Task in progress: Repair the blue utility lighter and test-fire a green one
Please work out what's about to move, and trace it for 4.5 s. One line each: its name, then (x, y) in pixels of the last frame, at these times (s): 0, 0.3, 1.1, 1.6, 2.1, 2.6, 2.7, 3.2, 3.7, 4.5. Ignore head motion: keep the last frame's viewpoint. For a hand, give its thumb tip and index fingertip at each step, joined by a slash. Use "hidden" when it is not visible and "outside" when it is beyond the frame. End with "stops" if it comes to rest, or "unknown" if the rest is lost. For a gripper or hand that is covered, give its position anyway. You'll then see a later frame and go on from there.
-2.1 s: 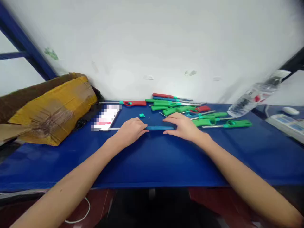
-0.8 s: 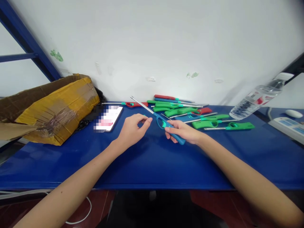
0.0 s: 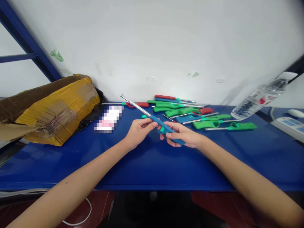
left hand: (159, 124)/(160, 125) (156, 123)/(152, 134) (171, 148)/(160, 158) (172, 150)/(159, 160) (172, 151)/(158, 161) (171, 152)/(158, 161) (172, 151)/(158, 161) (172, 153)/(158, 161) (171, 150)/(158, 159) (164, 127)/(164, 129)
right hand: (165, 136)/(158, 131) (162, 130)/(160, 131) (163, 132)/(166, 136) (162, 132)/(168, 137) (161, 133)/(168, 138) (162, 133)/(165, 136) (161, 134)/(166, 138) (161, 136)/(166, 138) (164, 138)/(160, 135) (168, 131)/(165, 136)

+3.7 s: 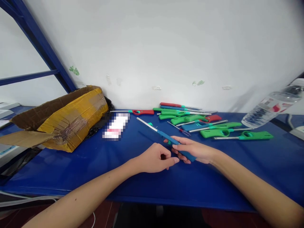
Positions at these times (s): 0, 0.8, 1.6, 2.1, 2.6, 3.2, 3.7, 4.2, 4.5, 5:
blue utility lighter: (167, 137) (169, 132) (170, 131) (169, 139) (167, 141) (168, 142) (167, 135) (166, 137) stops
left hand: (179, 160)/(165, 169) (170, 136)/(170, 138) (169, 135)/(164, 132) (166, 138)/(170, 136) (168, 144)/(171, 138) (170, 147)/(175, 137) (165, 129)/(166, 135) (164, 130)/(167, 137) (163, 130)/(167, 139) (164, 131)/(167, 139)
right hand: (171, 147)/(166, 143) (175, 140)/(172, 145) (175, 138)/(175, 148) (176, 145)/(180, 157) (176, 146)/(180, 160) (182, 149)/(174, 156) (170, 144)/(164, 143) (171, 135)/(166, 144) (170, 137)/(167, 146) (169, 137)/(166, 146)

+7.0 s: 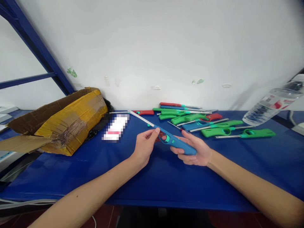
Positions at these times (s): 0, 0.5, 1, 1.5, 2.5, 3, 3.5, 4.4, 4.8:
blue utility lighter: (164, 135) (165, 138) (166, 138) (165, 138) (165, 135) (165, 142) (163, 143) stops
left hand: (161, 128)/(164, 133) (163, 130)/(165, 138) (162, 130)/(166, 139) (162, 129)/(165, 138) (167, 138)/(166, 145) (166, 148)/(168, 138) (164, 148)/(162, 140) stops
right hand: (179, 130)/(170, 142) (173, 137)/(181, 151) (173, 137)/(180, 151) (173, 136)/(184, 153) (172, 137)/(171, 139) (174, 137)/(173, 146) (176, 148)/(171, 141) (175, 144)/(173, 142) (175, 146)/(170, 139)

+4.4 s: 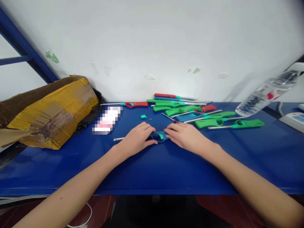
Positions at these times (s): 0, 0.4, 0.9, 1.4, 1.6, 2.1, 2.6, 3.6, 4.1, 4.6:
blue utility lighter: (156, 136) (156, 136) (156, 131) (160, 133) (162, 135) (161, 131) (163, 137) (164, 132) (163, 132) (164, 124)
left hand: (157, 143)/(156, 134) (156, 141)/(155, 134) (155, 135)/(156, 129) (156, 135)/(163, 130) (158, 138)/(164, 133) (153, 129)/(157, 120) (164, 143)/(169, 132) (159, 137)/(165, 124) (158, 137)/(163, 125) (151, 125)/(153, 123)
right hand: (168, 135)/(166, 133) (168, 137)/(163, 131) (168, 134)/(163, 133) (173, 127)/(167, 138) (171, 131)/(165, 144) (165, 136)/(162, 138) (162, 136)/(163, 142) (166, 128)/(165, 139) (165, 129)/(164, 139) (169, 123)/(165, 132)

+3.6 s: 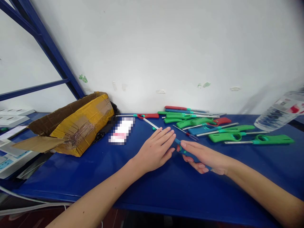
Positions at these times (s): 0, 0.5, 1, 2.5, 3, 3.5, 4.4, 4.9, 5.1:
blue utility lighter: (178, 144) (176, 144) (177, 136) (167, 133) (168, 141) (168, 144) (167, 147) stops
left hand: (173, 149)/(178, 137) (172, 149)/(176, 137) (165, 137)/(166, 135) (169, 135)/(167, 142) (169, 144)/(170, 139) (169, 151)/(171, 144) stops
right hand: (180, 141)/(179, 152) (178, 142)/(178, 152) (182, 136)/(179, 145) (184, 135)/(182, 152) (182, 140)/(176, 144) (185, 148)/(178, 139) (178, 153)/(173, 152) stops

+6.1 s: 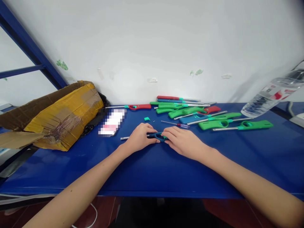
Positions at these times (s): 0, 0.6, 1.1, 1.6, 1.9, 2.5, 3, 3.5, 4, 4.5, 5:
left hand: (159, 141)/(159, 135) (158, 142)/(157, 136) (158, 142)/(157, 136) (157, 148)/(152, 138) (157, 147)/(155, 136) (162, 144)/(162, 129) (164, 146)/(164, 136) (164, 146)/(165, 138) (164, 146)/(166, 139) (164, 147)/(165, 139) (164, 147)/(163, 138)
right hand: (167, 141)/(162, 136) (174, 138)/(169, 133) (174, 135)/(168, 132) (173, 131)/(168, 131) (172, 129)/(167, 129) (174, 133)/(168, 130) (176, 139)/(172, 138) stops

